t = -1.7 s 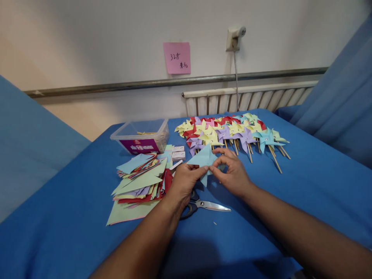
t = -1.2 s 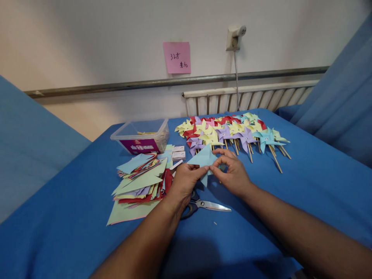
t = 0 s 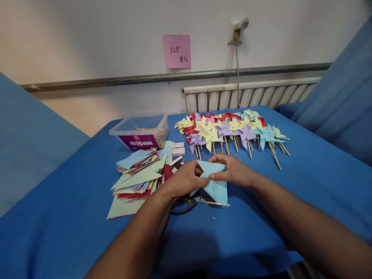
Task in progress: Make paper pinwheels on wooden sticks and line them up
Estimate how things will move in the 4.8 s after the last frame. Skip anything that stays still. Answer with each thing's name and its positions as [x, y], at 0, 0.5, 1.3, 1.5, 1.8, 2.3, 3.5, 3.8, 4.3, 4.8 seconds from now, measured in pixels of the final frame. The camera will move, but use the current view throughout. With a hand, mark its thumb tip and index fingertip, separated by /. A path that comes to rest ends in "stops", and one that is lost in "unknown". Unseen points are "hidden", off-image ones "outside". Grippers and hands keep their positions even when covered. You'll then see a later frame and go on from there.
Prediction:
light blue paper pinwheel: [213, 181] [211, 159] [199, 156] [199, 156] [200, 156] [204, 158] [204, 161] [208, 165] [211, 177] [208, 158]
left hand: [209, 183]/[210, 176] [209, 161]/[206, 161] [198, 157]/[197, 155] [199, 157]/[198, 154] [201, 158]/[200, 156] [208, 161]/[204, 162] [210, 163]/[205, 168] [209, 167]/[206, 169] [208, 178]/[208, 180] [209, 160]/[208, 159]
right hand: [211, 180]/[208, 168] [212, 156]/[216, 152] [214, 168]/[208, 152] [207, 172]/[203, 165] [207, 168]/[206, 167] [210, 165]/[212, 167] [209, 164]/[212, 168] [212, 160]/[215, 151] [210, 177]/[207, 165] [210, 157]/[214, 151]

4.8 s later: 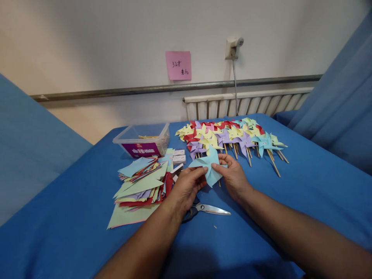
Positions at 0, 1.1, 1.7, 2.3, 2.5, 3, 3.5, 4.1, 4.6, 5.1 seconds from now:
light blue paper pinwheel: [210, 166] [202, 165] [205, 166] [204, 165] [204, 165] [206, 165] [206, 166] [207, 169] [193, 151] [175, 144]
left hand: [210, 168]/[210, 167] [203, 166]/[201, 164] [209, 168]/[206, 167] [208, 168]/[205, 167] [208, 167]/[206, 166] [208, 167]/[205, 168] [209, 168]/[206, 168] [212, 172]/[208, 168] [194, 154]/[190, 150] [178, 148]/[173, 144]
right hand: [212, 164]/[215, 158] [209, 176]/[209, 177] [211, 168]/[214, 173] [212, 171]/[213, 173] [212, 170]/[213, 173] [212, 169]/[214, 173] [212, 170]/[214, 174] [209, 170]/[213, 163] [215, 163]/[214, 161] [192, 182]/[185, 181]

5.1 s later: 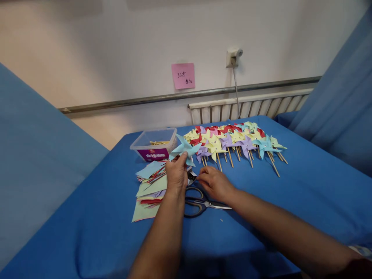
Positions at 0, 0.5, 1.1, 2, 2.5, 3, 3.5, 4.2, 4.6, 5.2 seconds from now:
right hand: [201, 181]/[195, 181] [193, 176]/[189, 175] [193, 175]/[189, 174] [198, 175]/[193, 171] [198, 178]/[195, 178] [198, 177]/[195, 178] [195, 175]/[193, 174] [196, 178]/[195, 179] stops

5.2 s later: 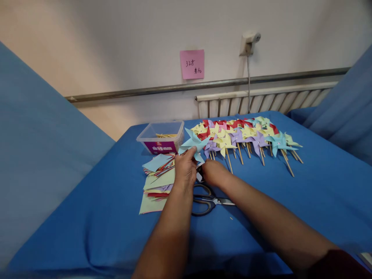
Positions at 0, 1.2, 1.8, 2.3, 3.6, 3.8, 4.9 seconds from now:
right hand: [205, 173]/[202, 174] [205, 171]/[202, 172] [204, 171]/[200, 170] [204, 171]/[200, 170] [202, 170]/[201, 171] [208, 170]/[208, 172] [216, 180]/[215, 183]

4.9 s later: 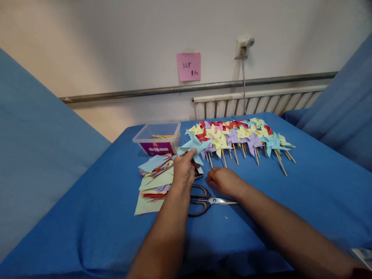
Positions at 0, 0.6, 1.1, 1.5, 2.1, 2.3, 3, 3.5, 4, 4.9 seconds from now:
light blue paper pinwheel: [195, 146] [196, 147] [196, 147] [196, 147] [196, 147] [197, 146] [204, 149] [211, 152] stops
left hand: [198, 148]/[195, 147] [200, 149]/[195, 147] [200, 149]/[196, 147] [200, 149]/[196, 147] [199, 149]/[196, 146] [200, 149]/[196, 147] [204, 153]/[201, 153] [213, 156]/[210, 156] stops
right hand: [212, 181]/[211, 184] [209, 178]/[207, 181] [208, 183]/[207, 187] [211, 180]/[206, 182] [209, 180]/[209, 183] [211, 181]/[209, 182] [216, 160]/[212, 158] [217, 156]/[213, 156] [218, 156]/[215, 156] [216, 156]/[220, 146]

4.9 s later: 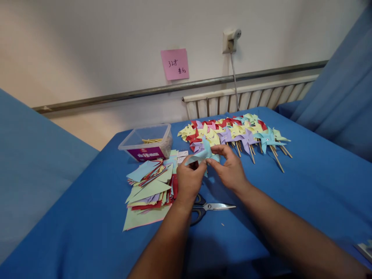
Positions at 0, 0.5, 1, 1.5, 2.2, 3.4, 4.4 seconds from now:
light blue paper pinwheel: [205, 155] [207, 156] [208, 157] [210, 158] [209, 158] [206, 157] [202, 148]
right hand: [208, 159]/[211, 149] [208, 161]/[208, 158] [208, 160]/[209, 159] [208, 161]/[209, 160] [208, 161]/[210, 159] [207, 160]/[207, 159] [208, 160]/[203, 156]

